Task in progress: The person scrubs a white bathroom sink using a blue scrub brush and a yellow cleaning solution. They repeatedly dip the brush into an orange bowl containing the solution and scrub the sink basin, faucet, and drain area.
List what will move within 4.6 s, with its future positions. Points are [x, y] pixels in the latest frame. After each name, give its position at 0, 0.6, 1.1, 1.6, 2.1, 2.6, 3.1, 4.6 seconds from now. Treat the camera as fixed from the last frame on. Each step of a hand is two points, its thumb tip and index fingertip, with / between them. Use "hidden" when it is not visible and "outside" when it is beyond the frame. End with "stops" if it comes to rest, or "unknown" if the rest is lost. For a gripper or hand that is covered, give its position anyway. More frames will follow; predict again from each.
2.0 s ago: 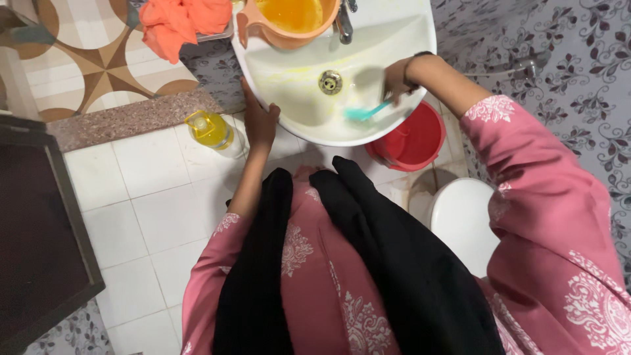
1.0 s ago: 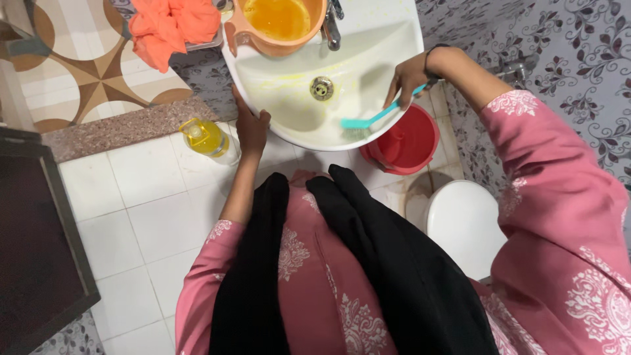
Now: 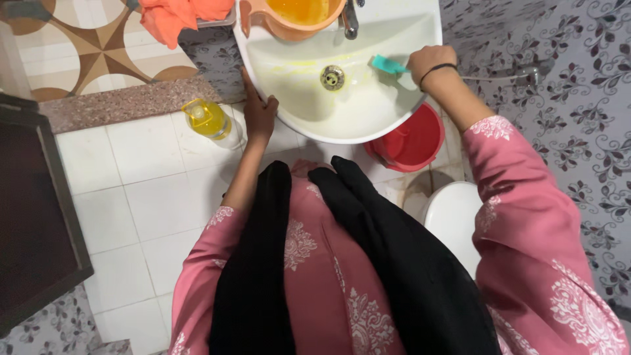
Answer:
turquoise scrub brush: [402, 69] [382, 88] [333, 110] [304, 97] [385, 62] [440, 28] [400, 96] [365, 87]
left hand: [274, 102]/[242, 70] [274, 99]/[242, 68] [269, 97]/[239, 67] [269, 98]/[240, 67] [270, 97]/[237, 66] [270, 94]/[240, 62] [273, 95]/[244, 64] [354, 96]/[365, 78]
right hand: [408, 82]/[410, 76] [390, 98]/[385, 94] [354, 118]/[342, 109] [332, 113]/[318, 104] [392, 77]/[393, 78] [447, 30]/[444, 34] [419, 106]/[417, 87] [432, 64]/[449, 50]

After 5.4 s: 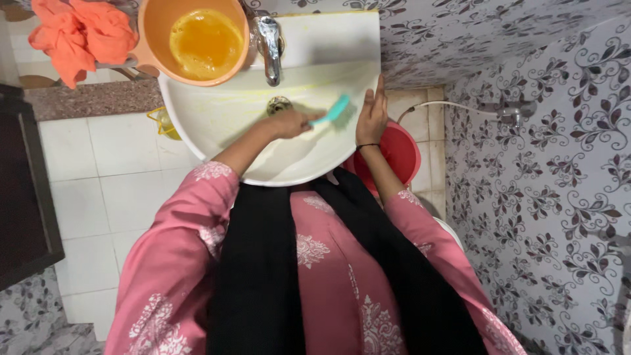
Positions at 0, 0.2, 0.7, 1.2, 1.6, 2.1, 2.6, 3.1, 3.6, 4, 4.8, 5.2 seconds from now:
turquoise scrub brush: [315, 122] [307, 142] [306, 146] [312, 142] [303, 148] [288, 146] [261, 118] [265, 108] [283, 108] [277, 108] [293, 123] [308, 136]
left hand: [310, 130]/[324, 115] [298, 148]/[313, 135] [304, 149]/[319, 133] [312, 146]/[326, 128] [296, 156]/[314, 138] [286, 151]/[304, 140] [265, 123]/[276, 114] [270, 111]/[279, 96] [278, 115]/[299, 99] [269, 116]/[289, 101] [285, 133]/[305, 116] [299, 141]/[318, 132]

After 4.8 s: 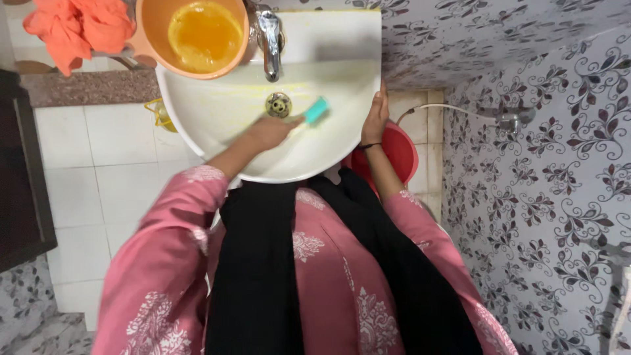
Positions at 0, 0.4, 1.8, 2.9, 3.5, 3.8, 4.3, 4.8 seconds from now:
turquoise scrub brush: [294, 123] [308, 136] [260, 128] [205, 10] [190, 2] [227, 19] [293, 52] [286, 152]
left hand: [285, 133]/[306, 116] [298, 141]/[318, 133] [264, 141]/[262, 121] [240, 133]/[220, 99] [212, 140]/[184, 107] [209, 144]/[198, 126] [209, 162]/[199, 150] [196, 160]/[176, 146]
right hand: [380, 97]/[381, 82] [382, 98]/[380, 84] [322, 140]/[314, 139] [227, 3]/outside [242, 16]/[205, 3] [266, 28]/[227, 14] [324, 65]/[304, 54] [314, 152]/[299, 143]

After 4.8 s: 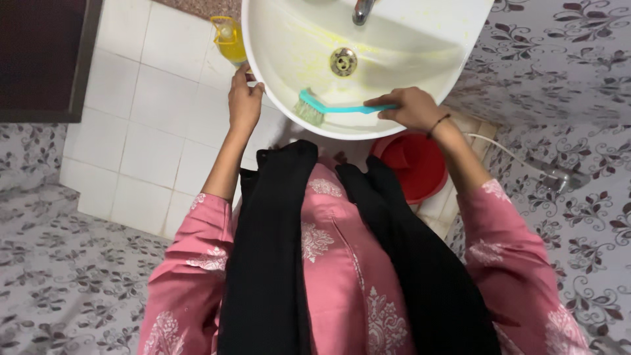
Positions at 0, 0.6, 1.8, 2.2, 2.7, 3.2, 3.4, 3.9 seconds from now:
turquoise scrub brush: [353, 109] [413, 108] [324, 109] [381, 106] [315, 105] [295, 55] [315, 72] [307, 60]
left hand: [261, 85]/[248, 64] [265, 66]/[248, 45] [252, 40]/[243, 27] [252, 39]/[243, 26] [246, 40]/[244, 28] stops
right hand: [381, 119]/[370, 105] [435, 113]/[426, 99] [358, 130]/[346, 113] [391, 120]/[388, 108] [341, 124]/[333, 109] [315, 85]/[309, 63] [330, 96]/[326, 76] [315, 88]/[312, 66]

